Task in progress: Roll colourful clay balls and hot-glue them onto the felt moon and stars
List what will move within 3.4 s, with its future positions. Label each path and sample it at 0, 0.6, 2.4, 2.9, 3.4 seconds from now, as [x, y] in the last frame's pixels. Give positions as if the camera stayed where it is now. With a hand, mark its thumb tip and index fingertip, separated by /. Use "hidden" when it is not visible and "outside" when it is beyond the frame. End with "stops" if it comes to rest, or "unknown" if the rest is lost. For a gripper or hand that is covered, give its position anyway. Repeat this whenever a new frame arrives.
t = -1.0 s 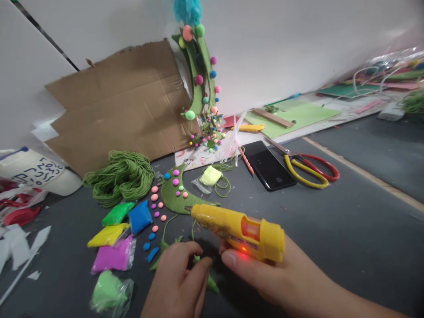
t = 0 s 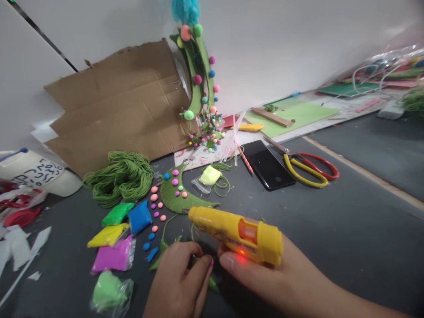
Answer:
yellow hot glue gun: [238, 235] [237, 236] [224, 253] [231, 246] [237, 240]
right hand: [221, 259]/[213, 246] [221, 263]/[211, 248] [222, 287]/[220, 267] unknown

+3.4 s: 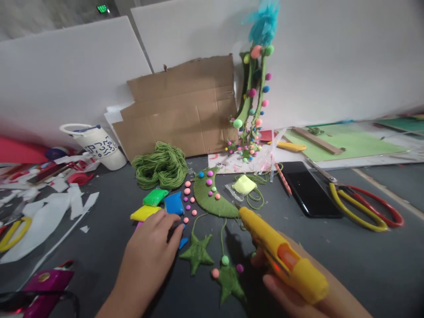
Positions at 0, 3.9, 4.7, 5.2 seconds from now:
yellow hot glue gun: [282, 254] [286, 287] [286, 263] [283, 264]
blue clay ball: hidden [210, 251] [240, 290] hidden
left hand: [181, 229]/[182, 226] [210, 249]/[207, 248] [234, 296]/[244, 292] unknown
right hand: [270, 271]/[265, 270] [262, 286]/[264, 297] [268, 276]/[286, 284] [265, 279]/[290, 284]

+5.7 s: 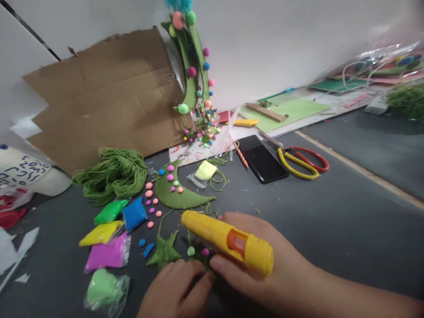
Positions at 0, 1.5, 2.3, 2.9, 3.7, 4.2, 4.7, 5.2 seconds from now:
yellow hot glue gun: [229, 240] [229, 237] [242, 213] [250, 186] [252, 195] [247, 202] stops
left hand: [198, 282]/[212, 279] [201, 282]/[209, 272] [184, 296]/[201, 275] [188, 312]/[182, 288] [190, 279]/[193, 269] [200, 276]/[209, 273] [201, 275]/[210, 273] [177, 295]/[175, 294]
right hand: [214, 260]/[230, 258] [215, 255]/[233, 257] [222, 235]/[218, 230] [224, 197]/[226, 193] [232, 211]/[229, 206] [225, 226]/[226, 222] [226, 225]/[226, 221] [227, 222]/[225, 218]

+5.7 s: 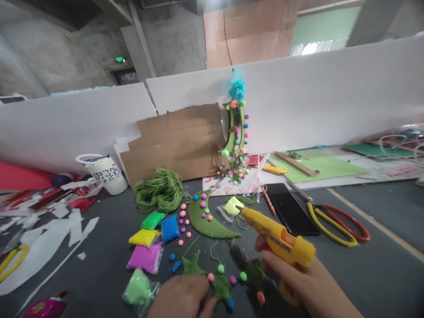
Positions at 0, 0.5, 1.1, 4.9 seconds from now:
purple clay ball: [183, 230] [183, 230] [183, 230] [198, 269]
left hand: [206, 290]/[198, 304] [184, 242]/[175, 253] [177, 226]/[177, 231] [200, 273]/[198, 275]
right hand: [262, 250]/[258, 250] [265, 247]/[260, 241] [264, 243]/[259, 242] unknown

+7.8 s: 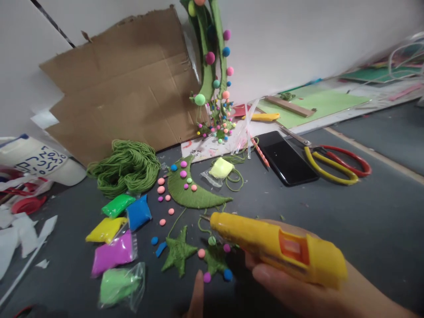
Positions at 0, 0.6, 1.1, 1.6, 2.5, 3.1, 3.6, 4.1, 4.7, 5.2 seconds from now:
yellow hot glue gun: [282, 246] [276, 248] [272, 242] [270, 242] [270, 241] [262, 209] [278, 190] [285, 188] [286, 188] [282, 189]
blue clay ball: [228, 275] [228, 275] [228, 275] [228, 275] [228, 275] [228, 275] [228, 275] [228, 275] [228, 275] [224, 264]
right hand: [254, 267]/[253, 269] [252, 271]/[253, 269] [251, 266]/[237, 251] [251, 265]/[249, 263] [251, 261]/[254, 264] [265, 231]/[271, 225] [272, 219]/[282, 212] [284, 220]/[290, 209] [280, 216]/[293, 210] [282, 217]/[293, 211]

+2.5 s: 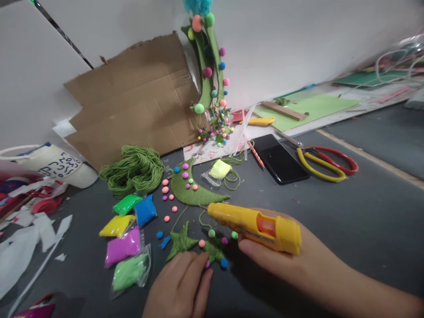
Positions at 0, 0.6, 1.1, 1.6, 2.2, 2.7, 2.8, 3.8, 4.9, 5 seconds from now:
yellow hot glue gun: [257, 226] [253, 202] [266, 185] [270, 182] [271, 182] [268, 184] [268, 183] hidden [254, 195] [254, 195]
purple clay ball: [225, 240] [225, 240] [225, 240] [225, 240] [225, 240] [224, 237] [225, 235] [234, 247] stops
blue clay ball: [224, 263] [224, 263] [224, 263] [224, 263] [224, 263] [222, 256] [224, 254] [231, 255] stops
green felt star with clay balls: [214, 251] [214, 251] [214, 251] [213, 250] [212, 248] [213, 245] [215, 242] [224, 244] stops
plain green felt star: [182, 242] [182, 242] [182, 242] [182, 242] [182, 242] [182, 242] [182, 242] [182, 242] [186, 260] [186, 260]
left hand: [204, 271]/[209, 260] [196, 273]/[202, 271] [200, 271]/[207, 261] [224, 247]/[234, 239] [204, 259]/[210, 228] [202, 261]/[212, 243] [204, 258]/[213, 242] [161, 252]/[168, 249] [172, 265]/[184, 247] [184, 277]/[193, 250]
right hand: [241, 243]/[244, 245] [256, 221]/[260, 215] [262, 211]/[269, 203] [270, 210]/[273, 200] [267, 206]/[276, 200] stops

